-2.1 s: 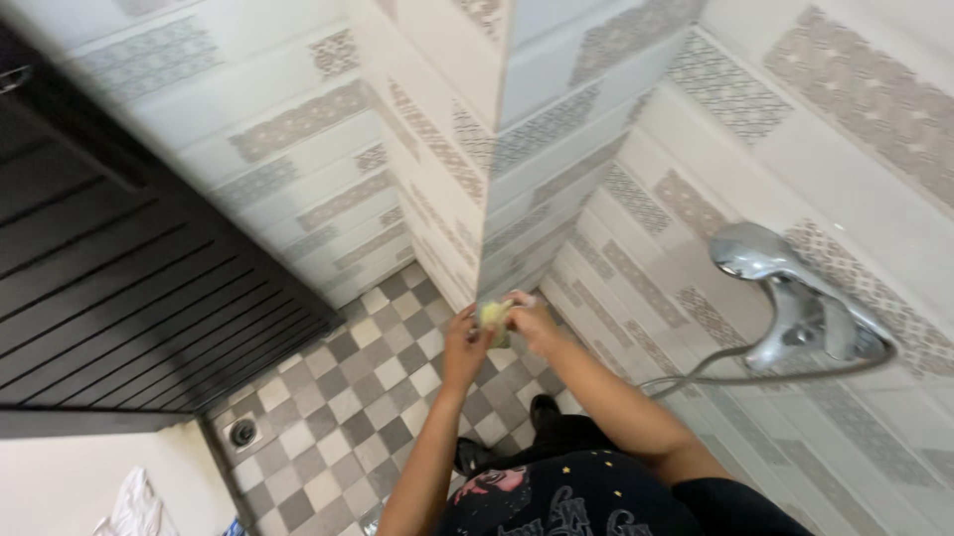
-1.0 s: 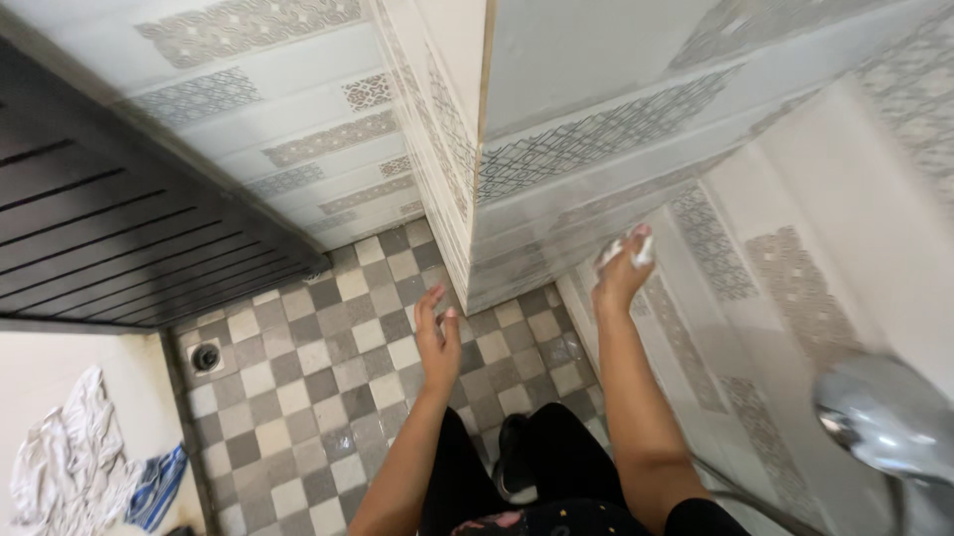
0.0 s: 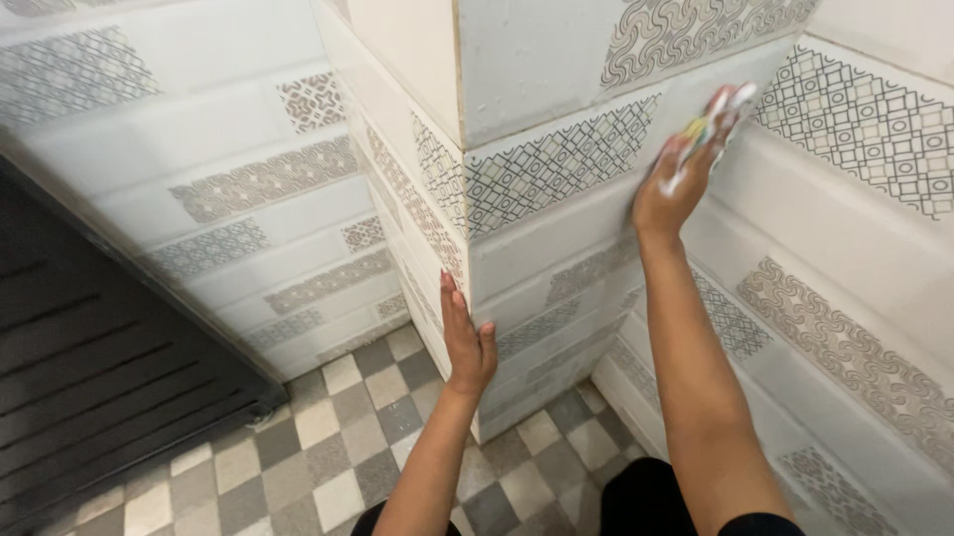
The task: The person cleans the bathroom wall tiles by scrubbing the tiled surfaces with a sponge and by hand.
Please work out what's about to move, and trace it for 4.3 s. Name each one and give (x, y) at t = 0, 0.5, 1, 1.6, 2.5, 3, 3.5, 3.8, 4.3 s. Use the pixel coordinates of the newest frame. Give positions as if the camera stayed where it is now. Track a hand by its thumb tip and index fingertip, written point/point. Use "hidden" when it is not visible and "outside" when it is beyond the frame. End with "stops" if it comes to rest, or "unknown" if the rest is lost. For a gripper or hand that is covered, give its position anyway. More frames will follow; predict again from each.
yellow and green scrub sponge: (695, 131) (720, 91) (699, 152) (605, 184) (502, 267) (550, 235) (530, 272) (684, 184) (695, 193)
left hand: (488, 317)/(459, 291) (486, 325)/(463, 301) (485, 338)/(459, 314) (476, 345)/(449, 324) (454, 348)/(435, 311) (491, 333)/(482, 297) (488, 336)/(467, 298) (503, 343)/(467, 303) (496, 353)/(456, 313)
right hand: (656, 152)/(709, 113) (713, 91)/(754, 54) (692, 165)/(730, 119) (584, 192)/(618, 156) (493, 267)/(512, 236) (573, 227)/(614, 210) (543, 262)/(583, 230) (660, 202)/(699, 187) (673, 203)/(717, 176)

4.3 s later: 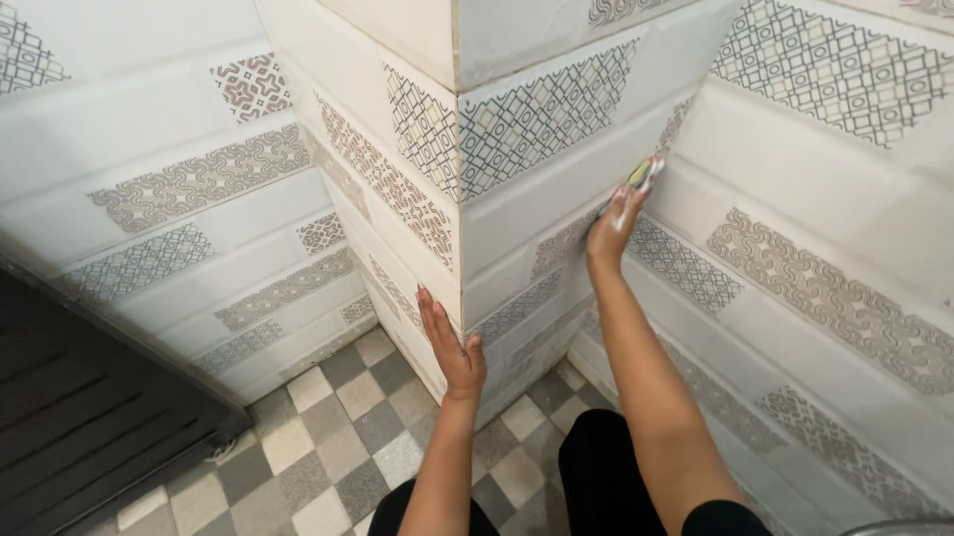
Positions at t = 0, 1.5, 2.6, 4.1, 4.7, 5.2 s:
yellow and green scrub sponge: (638, 176) (568, 161) (471, 177) (565, 271) (535, 350) hidden
left hand: (476, 334)/(437, 300) (472, 326)/(442, 292) (461, 341)/(433, 310) (487, 323)/(449, 293) (539, 330)/(551, 299) (548, 296)/(583, 262)
right hand: (620, 186)/(655, 160) (554, 172)/(595, 136) (493, 170)/(514, 125) (579, 274)/(573, 273) (563, 361)/(558, 316) (582, 338)/(576, 309)

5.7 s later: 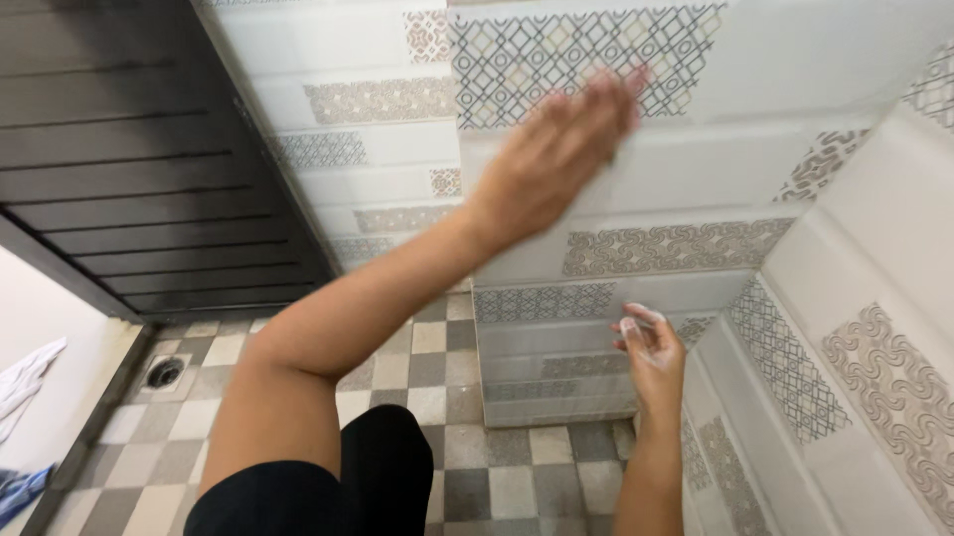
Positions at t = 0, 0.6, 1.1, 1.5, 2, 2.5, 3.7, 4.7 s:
yellow and green scrub sponge: hidden hidden hidden hidden hidden (546, 185) (678, 326) (624, 265)
left hand: (575, 147)/(623, 118) (683, 123)/(748, 86) (774, 45)/outside (726, 244)/(776, 215) (584, 232)/(627, 210) (519, 186)/(548, 148) (498, 325)/(488, 311) (506, 311)/(490, 286)
right hand: (622, 322)/(623, 307) (632, 309)/(627, 306) (623, 323)/(615, 322) (628, 322)/(621, 323) (634, 321)/(623, 331) (631, 312)/(601, 319) (698, 304)/(683, 303) (618, 269)/(657, 257)

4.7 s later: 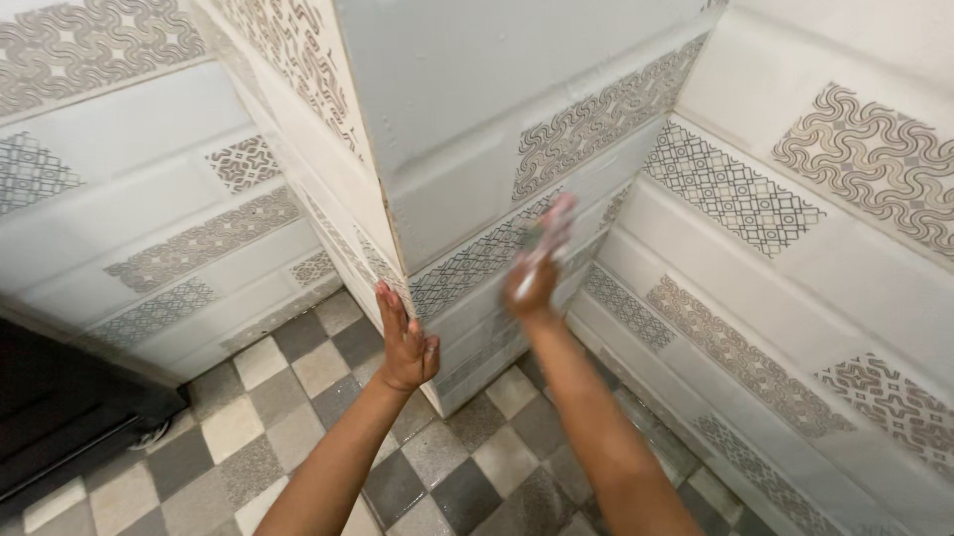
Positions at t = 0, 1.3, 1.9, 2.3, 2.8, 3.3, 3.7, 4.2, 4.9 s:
yellow and green scrub sponge: (537, 238) (578, 268) (582, 224) (538, 279) (531, 277) (475, 316) (543, 269) (486, 304) (467, 306)
left hand: (431, 329)/(416, 320) (413, 326)/(382, 290) (423, 338)/(381, 291) (422, 344)/(382, 295) (427, 343)/(383, 297) (442, 327)/(370, 295) (443, 335)/(374, 303) (418, 331)/(388, 285) (417, 333)/(374, 287)
right hand: (530, 243)/(567, 221) (557, 285)/(586, 271) (572, 225)/(574, 236) (541, 265)/(535, 279) (530, 276)/(533, 275) (471, 313)/(485, 308) (543, 274)/(543, 273) (487, 301)/(483, 311) (472, 310)/(476, 311)

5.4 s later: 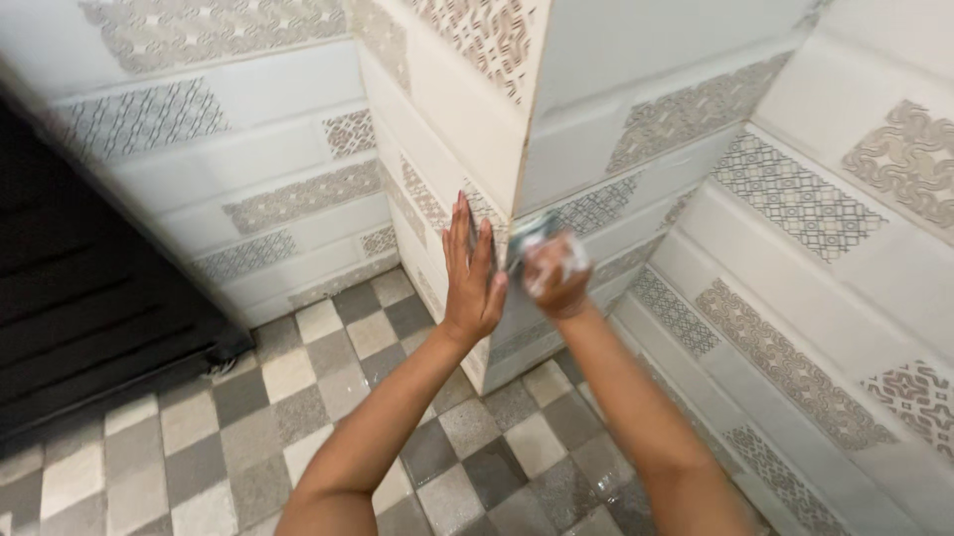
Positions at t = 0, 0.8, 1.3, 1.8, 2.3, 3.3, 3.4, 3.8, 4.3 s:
yellow and green scrub sponge: (532, 234) (700, 129) (673, 158) (719, 125) (693, 164) (637, 245) (649, 238) (637, 231) (593, 263)
left hand: (504, 268)/(489, 220) (533, 263)/(491, 230) (522, 252)/(489, 219) (506, 259)/(488, 224) (520, 267)/(485, 234) (528, 283)/(481, 253) (530, 284)/(481, 256) (525, 287)/(480, 260) (521, 288)/(477, 262)
right hand: (529, 251)/(539, 253) (705, 132)/(704, 129) (677, 168)/(672, 168) (725, 127)/(719, 132) (688, 172)/(687, 171) (635, 249)/(638, 249) (647, 246)/(646, 244) (636, 234)/(643, 234) (596, 266)/(597, 267)

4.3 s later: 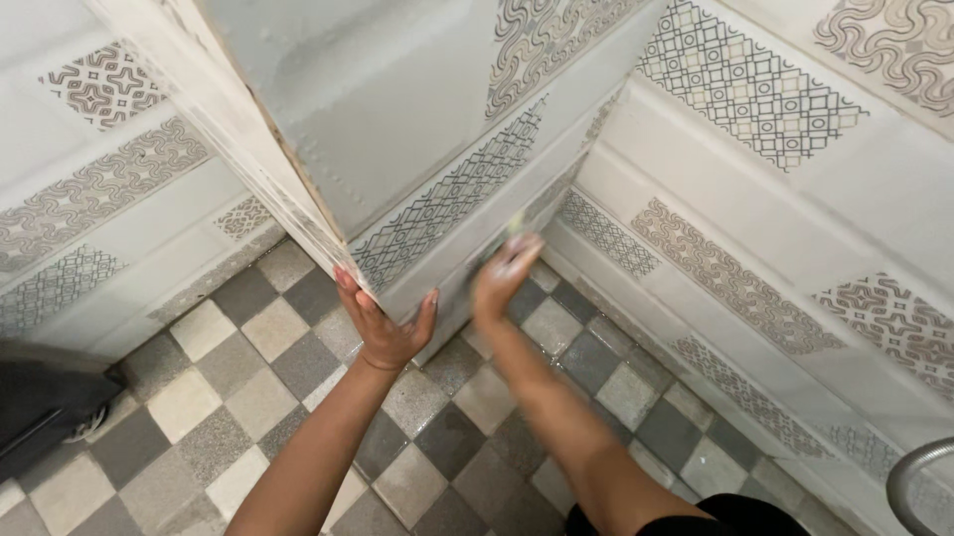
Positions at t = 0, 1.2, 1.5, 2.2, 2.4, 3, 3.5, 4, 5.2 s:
yellow and green scrub sponge: (508, 237) (430, 305) (412, 333) (458, 261) (542, 181) (543, 193) (544, 202) (558, 203) (476, 290)
left hand: (428, 294)/(360, 294) (378, 324)/(346, 279) (382, 323)/(349, 277) (378, 321)/(352, 292) (394, 330)/(337, 298) (410, 307)/(341, 307) (401, 315)/(356, 307) (406, 316)/(362, 316) (407, 317)/(364, 319)
right hand: (511, 240)/(514, 240) (427, 310)/(436, 305) (408, 341)/(418, 340) (456, 264)/(464, 248) (534, 195)/(551, 175) (540, 204)/(543, 199) (542, 213)/(546, 209) (559, 206)/(563, 208) (473, 298)/(485, 290)

